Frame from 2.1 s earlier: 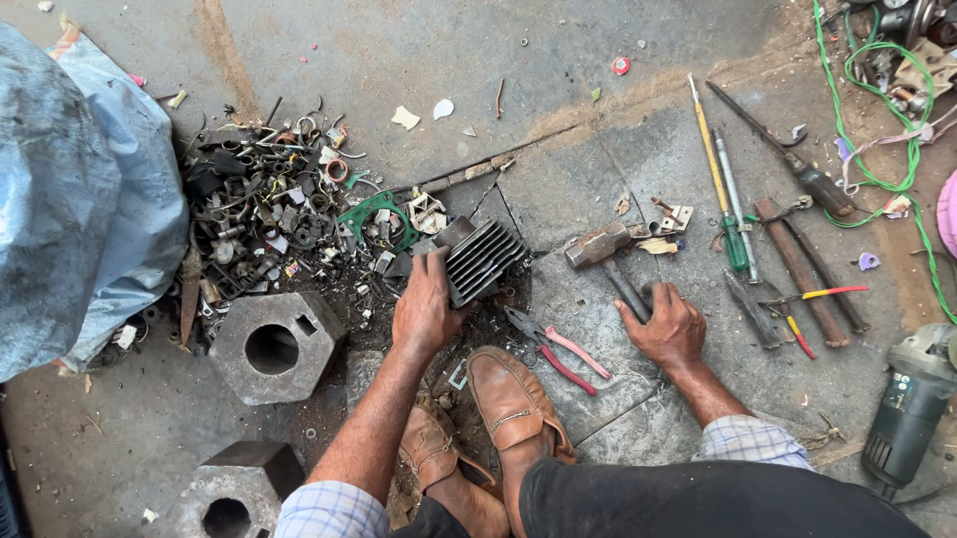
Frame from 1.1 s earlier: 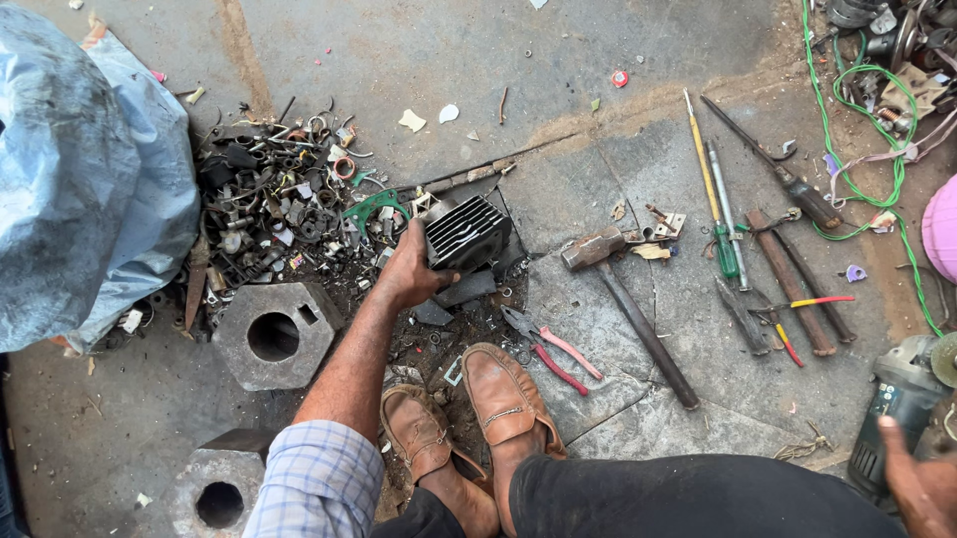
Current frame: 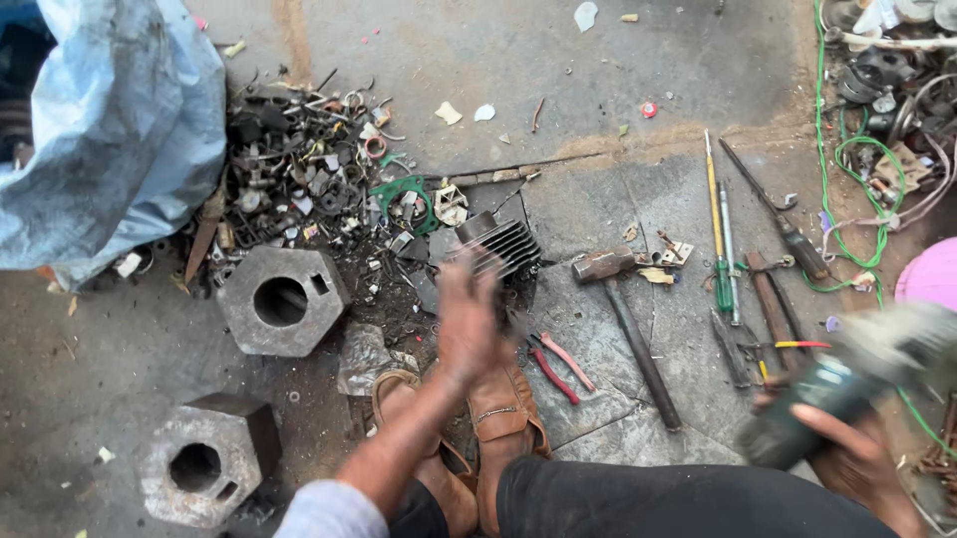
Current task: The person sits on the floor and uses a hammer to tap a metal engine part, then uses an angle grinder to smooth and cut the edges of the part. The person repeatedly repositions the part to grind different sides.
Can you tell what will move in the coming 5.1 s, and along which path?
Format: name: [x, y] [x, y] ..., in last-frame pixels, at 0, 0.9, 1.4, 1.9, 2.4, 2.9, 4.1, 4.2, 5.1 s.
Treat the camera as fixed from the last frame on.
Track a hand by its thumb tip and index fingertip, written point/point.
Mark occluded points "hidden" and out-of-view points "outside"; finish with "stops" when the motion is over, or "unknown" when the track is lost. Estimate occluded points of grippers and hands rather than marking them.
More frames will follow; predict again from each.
finned metal engine cylinder: [501, 248] [501, 248] [501, 248] [508, 250] [487, 224] stops
angle grinder: [840, 389] [649, 335] [630, 340] [629, 309] [602, 271] [594, 267] [586, 259] stops
left hand: [525, 324]/[498, 264] [622, 433]/[608, 393] [627, 447]/[612, 389] [498, 296]/[478, 212] [475, 267]/[453, 206] stops
right hand: [802, 411]/[796, 375] [702, 332]/[621, 322] [656, 337]/[614, 331] [612, 332]/[619, 310] [590, 293]/[605, 266] [581, 274]/[598, 254] [570, 265]/[590, 246] stops

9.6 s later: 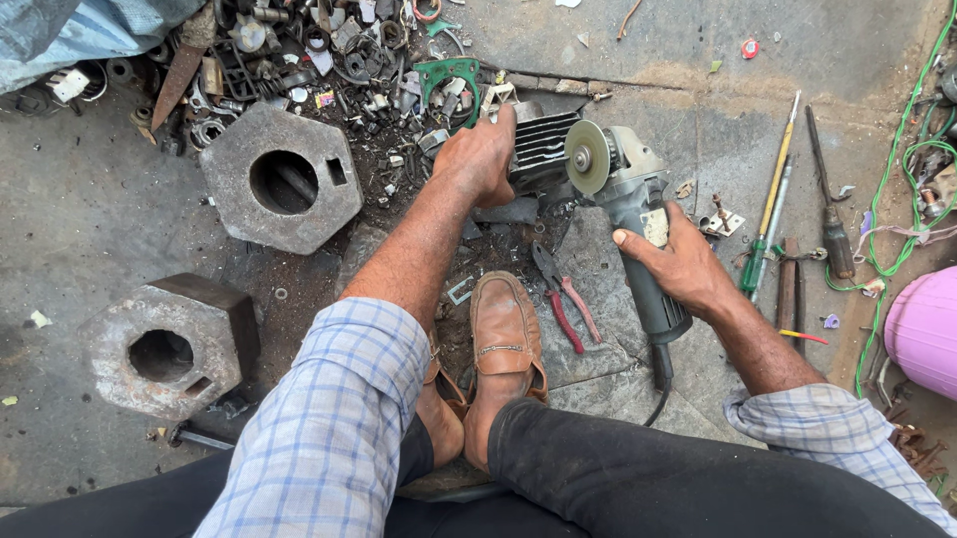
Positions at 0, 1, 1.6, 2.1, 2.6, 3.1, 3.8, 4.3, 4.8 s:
angle grinder: [640, 227] [639, 230] [639, 234] [640, 233] [677, 244] [646, 246] [645, 225] stops
left hand: [493, 195]/[497, 125] [494, 195]/[497, 123] [493, 195]/[498, 125] [495, 192]/[499, 127] [511, 197]/[516, 116] [507, 200]/[493, 132] stops
right hand: [620, 236]/[647, 212] [618, 239]/[653, 215] [619, 243]/[651, 218] [618, 242]/[657, 208] [660, 250]/[665, 236] [634, 253]/[644, 230] [633, 223]/[650, 200] [627, 223]/[651, 200] [625, 223]/[663, 195]

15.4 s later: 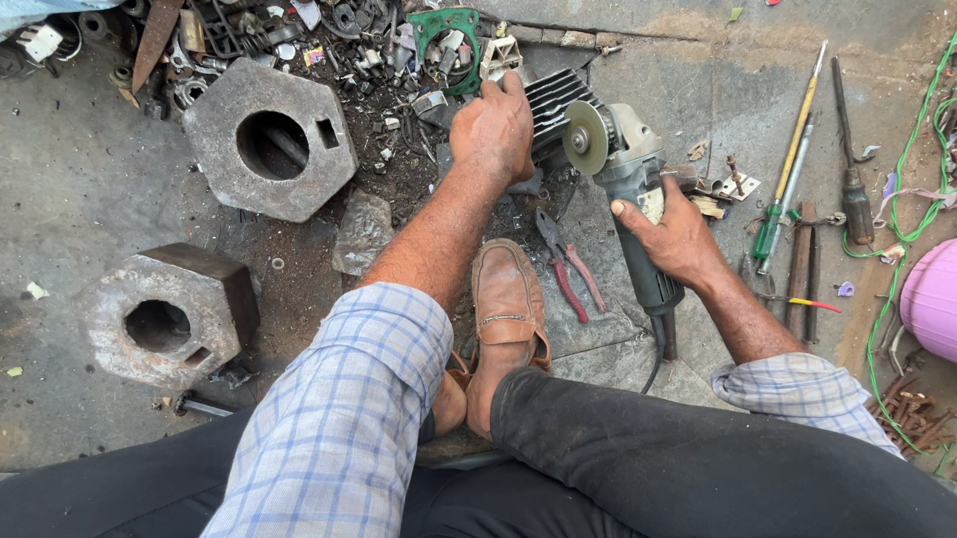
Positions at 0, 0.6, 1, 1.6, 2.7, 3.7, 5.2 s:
right hand: [619, 207]/[647, 185] [619, 208]/[649, 183] [617, 209]/[644, 190] [617, 212]/[639, 195] [620, 236]/[643, 207] [613, 207]/[663, 178] [612, 208]/[631, 191]

